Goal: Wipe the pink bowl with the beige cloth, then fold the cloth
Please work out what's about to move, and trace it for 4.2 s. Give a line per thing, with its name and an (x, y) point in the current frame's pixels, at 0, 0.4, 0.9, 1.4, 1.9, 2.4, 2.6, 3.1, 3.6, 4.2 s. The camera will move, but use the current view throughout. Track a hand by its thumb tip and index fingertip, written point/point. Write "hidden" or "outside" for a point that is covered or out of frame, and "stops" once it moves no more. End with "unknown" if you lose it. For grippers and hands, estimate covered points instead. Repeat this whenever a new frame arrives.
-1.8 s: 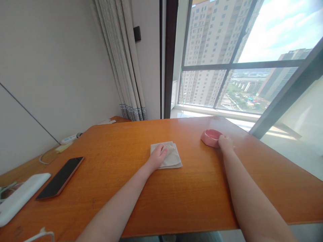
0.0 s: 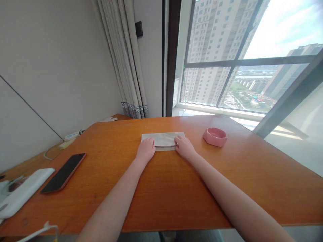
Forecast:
beige cloth: (164, 141) (164, 143) (164, 147) (165, 150) (164, 148) (164, 148) (164, 148) (163, 148) (161, 146) (158, 144)
left hand: (151, 148)/(154, 147) (156, 147)/(154, 152) (155, 143)/(153, 141) (157, 146)/(154, 140) (150, 145)/(146, 146) (147, 142)/(145, 141) (148, 142)/(145, 144) (145, 143)/(143, 140) (140, 147)/(139, 138) (133, 142)/(132, 136)
right hand: (179, 146)/(175, 146) (173, 146)/(177, 151) (170, 148)/(172, 145) (170, 146)/(176, 139) (173, 143)/(178, 137) (174, 143)/(177, 137) (174, 143)/(177, 138) (172, 144)/(175, 137) stops

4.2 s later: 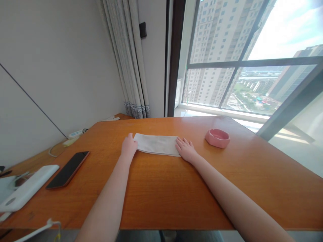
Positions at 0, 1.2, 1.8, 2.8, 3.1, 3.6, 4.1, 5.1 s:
beige cloth: (160, 145) (163, 146) (192, 156) (237, 165) stops
left hand: (135, 141)/(134, 135) (155, 138)/(158, 138) (163, 146)/(164, 141) (164, 150)/(163, 145) (162, 149)/(164, 145) (161, 151)/(165, 146) (162, 147)/(163, 145) (162, 146)/(164, 146)
right hand: (176, 145)/(176, 139) (171, 144)/(168, 137) (166, 151)/(170, 144) (194, 155)/(188, 150) (163, 147)/(158, 138) (160, 148)/(156, 143) (162, 144)/(160, 145) (162, 144)/(161, 145)

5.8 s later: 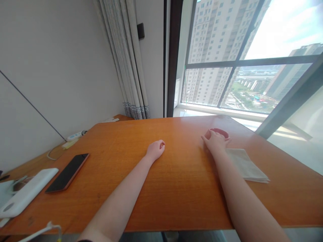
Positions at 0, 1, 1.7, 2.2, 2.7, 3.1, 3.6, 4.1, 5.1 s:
pink bowl: (219, 136) (161, 138) (111, 143) stops
beige cloth: (241, 165) (241, 165) (241, 165) (239, 165) (207, 162) (133, 168) (92, 172) stops
left hand: (163, 147)/(165, 146) (161, 148)/(158, 145) (117, 149)/(113, 145) (116, 150)/(110, 147) (114, 146)/(111, 140) (149, 181)/(152, 168) (112, 170)/(109, 173) (168, 143)/(169, 141) (170, 143)/(173, 144)
right hand: (205, 136)/(210, 133) (169, 146)/(168, 139) (173, 144)/(170, 141) (215, 148)/(213, 147) (205, 164)/(201, 163) (160, 149)/(156, 150) (174, 146)/(169, 146) (171, 141)/(171, 141) (171, 142)/(169, 142)

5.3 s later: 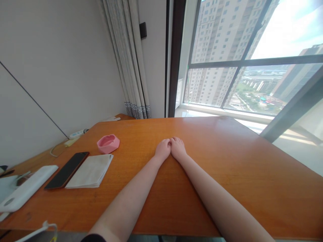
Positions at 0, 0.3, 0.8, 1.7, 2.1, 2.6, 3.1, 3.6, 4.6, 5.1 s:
pink bowl: (108, 144) (108, 144) (108, 144) (108, 144) (108, 143) (152, 137) (163, 141) (164, 143) stops
beige cloth: (92, 171) (92, 171) (92, 171) (92, 171) (92, 171) (92, 171) (92, 171) (92, 171) (112, 157) (165, 138)
left hand: (169, 144)/(173, 145) (169, 144)/(172, 145) (170, 144)/(172, 146) (128, 137)/(128, 131) (119, 143)/(115, 141) (158, 144)/(157, 142) (170, 150)/(170, 148) (119, 144)/(122, 142) (114, 153)/(115, 150) (155, 134)/(153, 134)
right hand: (170, 143)/(169, 143) (170, 143)/(169, 143) (170, 143)/(169, 143) (172, 144)/(170, 142) (172, 144)/(169, 142) (173, 136)/(171, 134) (171, 135)/(166, 138) (173, 135)/(167, 138) (168, 134)/(166, 130) unknown

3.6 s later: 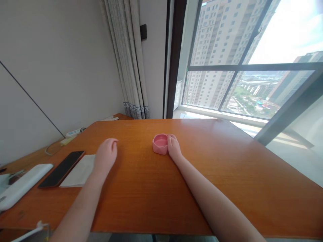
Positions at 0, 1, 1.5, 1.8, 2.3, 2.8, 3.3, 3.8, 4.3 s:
pink bowl: (161, 144) (161, 145) (162, 145) (163, 146) (161, 137) (153, 139) (153, 140) (152, 139) (154, 140)
beige cloth: (84, 171) (109, 156) (162, 139) (166, 134) (164, 141) (158, 144) (156, 146) (156, 147) (159, 147)
left hand: (116, 143)/(119, 142) (111, 152)/(112, 150) (152, 134)/(150, 134) (156, 145)/(154, 138) (161, 147)/(151, 136) (152, 141)/(146, 136) (148, 140)/(146, 136) (149, 142)/(146, 136) (154, 143)/(150, 139)
right hand: (170, 136)/(164, 138) (165, 134)/(163, 130) unknown

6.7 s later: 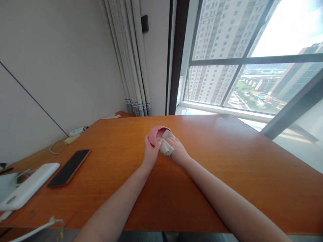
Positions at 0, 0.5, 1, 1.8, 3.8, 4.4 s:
pink bowl: (158, 135) (157, 135) (160, 133) (158, 135) (158, 135) (162, 140)
left hand: (160, 140)/(153, 134) (162, 141)/(149, 131) (165, 142)/(150, 131) (159, 140)/(151, 132) (161, 138)/(159, 133) (161, 138)/(161, 130)
right hand: (164, 147)/(163, 148) (163, 147)/(161, 148) (165, 145)/(164, 148) (163, 149)/(161, 147) (166, 148)/(163, 141) (171, 142)/(168, 137)

